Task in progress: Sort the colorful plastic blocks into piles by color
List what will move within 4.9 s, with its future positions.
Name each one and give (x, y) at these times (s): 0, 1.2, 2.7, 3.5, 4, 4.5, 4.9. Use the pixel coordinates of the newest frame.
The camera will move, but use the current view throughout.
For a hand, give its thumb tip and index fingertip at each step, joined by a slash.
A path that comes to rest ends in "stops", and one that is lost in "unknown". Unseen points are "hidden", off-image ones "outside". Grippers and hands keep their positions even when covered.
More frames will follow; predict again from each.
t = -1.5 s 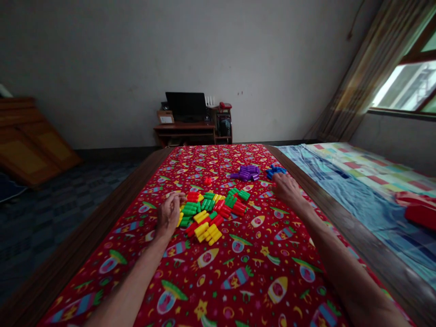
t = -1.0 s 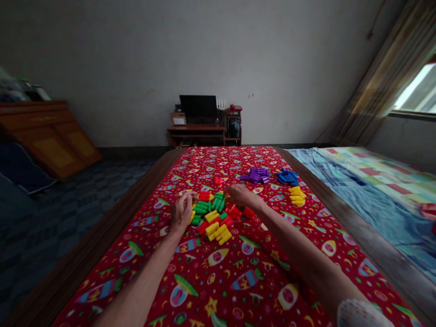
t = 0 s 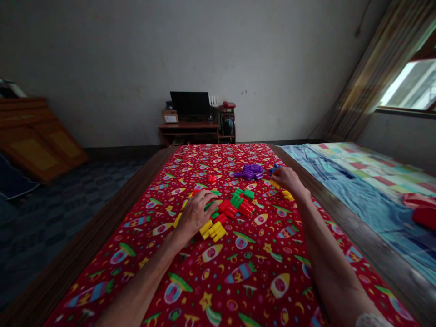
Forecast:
yellow plastic block: (177, 221) (183, 225) (257, 181) hidden hidden hidden hidden
yellow plastic block: hidden hidden (195, 195) (191, 185) (274, 169) hidden hidden
yellow plastic block: (206, 229) (206, 229) (206, 229) (206, 229) (207, 229) (219, 209) (237, 207)
left hand: (215, 202)/(216, 199) (210, 199)/(212, 200) (196, 191)/(198, 187) (191, 188)/(192, 188) (214, 221)/(212, 217) (218, 205)/(218, 201) (232, 203)/(231, 199)
right hand: (272, 177)/(271, 180) (214, 204)/(204, 195) (256, 185)/(262, 190) (241, 183)/(239, 182) (269, 168)/(267, 169) (301, 184)/(299, 190) (242, 200)/(236, 199)

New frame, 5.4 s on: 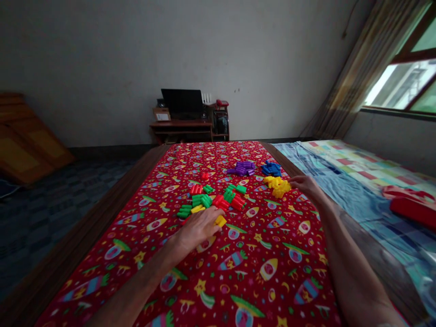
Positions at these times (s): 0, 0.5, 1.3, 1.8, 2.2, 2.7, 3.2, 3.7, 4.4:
yellow plastic block: (221, 221) (230, 210) (269, 183) hidden hidden hidden hidden hidden hidden
yellow plastic block: (198, 209) (198, 209) (199, 198) (245, 182) (267, 181) hidden hidden hidden hidden
yellow plastic block: hidden hidden hidden hidden (196, 196) (201, 188) (272, 175) hidden hidden
left hand: (217, 228)/(224, 216) (231, 216)/(230, 203) (199, 201)/(198, 200) (207, 189)/(211, 189) (195, 189)/(197, 195) (204, 192)/(205, 182) (213, 192)/(215, 182) (189, 193)/(190, 186) (199, 178)/(204, 175)
right hand: (291, 182)/(288, 183) (241, 197)/(239, 202) (269, 179)/(266, 179) (248, 187)/(243, 181) (276, 187)/(266, 188) (246, 193)/(236, 187) (273, 171)/(270, 175) (258, 176)/(254, 178) (217, 199)/(213, 192)

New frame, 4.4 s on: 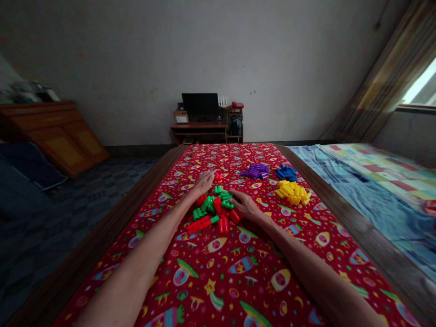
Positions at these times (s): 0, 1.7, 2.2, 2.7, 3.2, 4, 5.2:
green plastic block: (254, 192) (254, 192) (251, 190) (242, 183) (252, 193) (252, 189) hidden
green plastic block: hidden hidden (244, 210) (244, 210) (244, 210) (224, 194) (259, 194)
green plastic block: hidden hidden (228, 216) (228, 216) (228, 216) hidden (223, 204)
left hand: (213, 178)/(218, 175) (216, 207)/(218, 202) (233, 209)/(233, 203) (229, 208)/(225, 207) (217, 204)/(220, 195) (226, 195)/(226, 195) (227, 193)/(223, 195)
right hand: (229, 200)/(226, 192) (221, 210)/(216, 204) (251, 184)/(257, 193) (245, 182)/(245, 188) (252, 196)/(248, 197) (246, 189)/(244, 188) (227, 201)/(221, 197)

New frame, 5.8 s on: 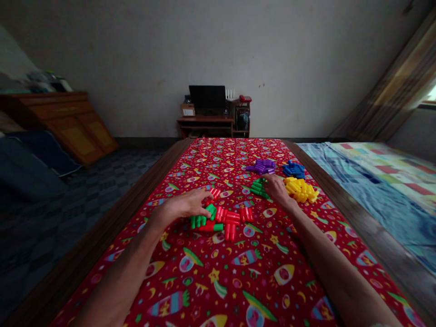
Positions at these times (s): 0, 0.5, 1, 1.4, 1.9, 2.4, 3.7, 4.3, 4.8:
green plastic block: (211, 212) (218, 196) (254, 180) hidden hidden hidden hidden hidden hidden
green plastic block: hidden (208, 212) (208, 211) (211, 203) (226, 198) (220, 220) (235, 184) hidden hidden
green plastic block: (198, 221) (198, 221) (198, 221) (198, 221) (198, 221) (198, 221) (198, 221) (215, 188) (232, 191)
left hand: (206, 214)/(211, 201) (214, 200)/(219, 192) (207, 213)/(209, 206) (211, 208)/(213, 208) (226, 193)/(224, 193) (206, 198)/(210, 196) (217, 201)/(218, 196) (215, 195)/(219, 187) (227, 201)/(227, 190)
right hand: (265, 183)/(259, 183) (237, 191)/(232, 191) (258, 179)/(258, 186) (255, 179)/(254, 185) (227, 200)/(222, 200) (223, 223)/(217, 216) (241, 188)/(240, 188) (250, 182)/(247, 182) (241, 193)/(239, 192)

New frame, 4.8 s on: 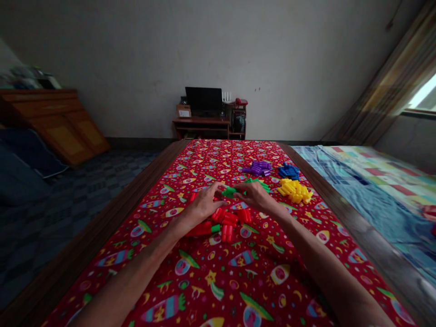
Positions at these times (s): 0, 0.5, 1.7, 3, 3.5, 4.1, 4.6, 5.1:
green plastic block: (229, 192) (256, 184) hidden hidden hidden hidden hidden hidden
green plastic block: (215, 228) (217, 232) (250, 182) hidden hidden hidden hidden hidden
red plastic block: (227, 233) (227, 233) (227, 233) (239, 217) (283, 219) (278, 217) (274, 215) hidden
red plastic block: (196, 234) (196, 234) (196, 234) (196, 234) (196, 234) (196, 234) (204, 229) (266, 212)
red plastic block: (210, 196) (210, 196) (221, 203) stops
left hand: (224, 202)/(224, 191) (212, 239)/(212, 230) (216, 196)/(224, 198) (206, 188)/(212, 191) stops
right hand: (238, 194)/(236, 193) (254, 185)/(254, 185) (248, 196)/(245, 196) (245, 232)/(238, 225) (279, 214)/(271, 210) (267, 212)/(265, 213) (215, 236)/(211, 232) (263, 212)/(261, 214)

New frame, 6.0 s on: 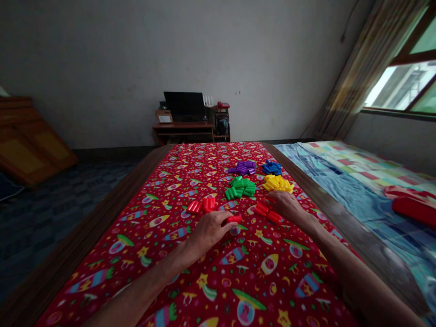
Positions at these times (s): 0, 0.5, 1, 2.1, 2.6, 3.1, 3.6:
red plastic block: (234, 220) (234, 217) (268, 202) hidden hidden hidden hidden
red plastic block: (207, 216) (207, 216) (207, 216) hidden hidden (223, 216) (233, 211)
red plastic block: (208, 203) (208, 203) (212, 204) (228, 206) (234, 217) (255, 213) hidden
left hand: (237, 222)/(236, 222) (236, 220)/(235, 216) (211, 205)/(214, 198) (226, 218)/(226, 206) (228, 220)/(234, 223) (227, 224)/(228, 213) (235, 216)/(235, 211)
right hand: (266, 201)/(267, 205) (246, 217)/(239, 213) (261, 198)/(258, 201) (257, 203)/(259, 209) (239, 226)/(230, 219) (253, 219)/(246, 212) (248, 218)/(240, 211)

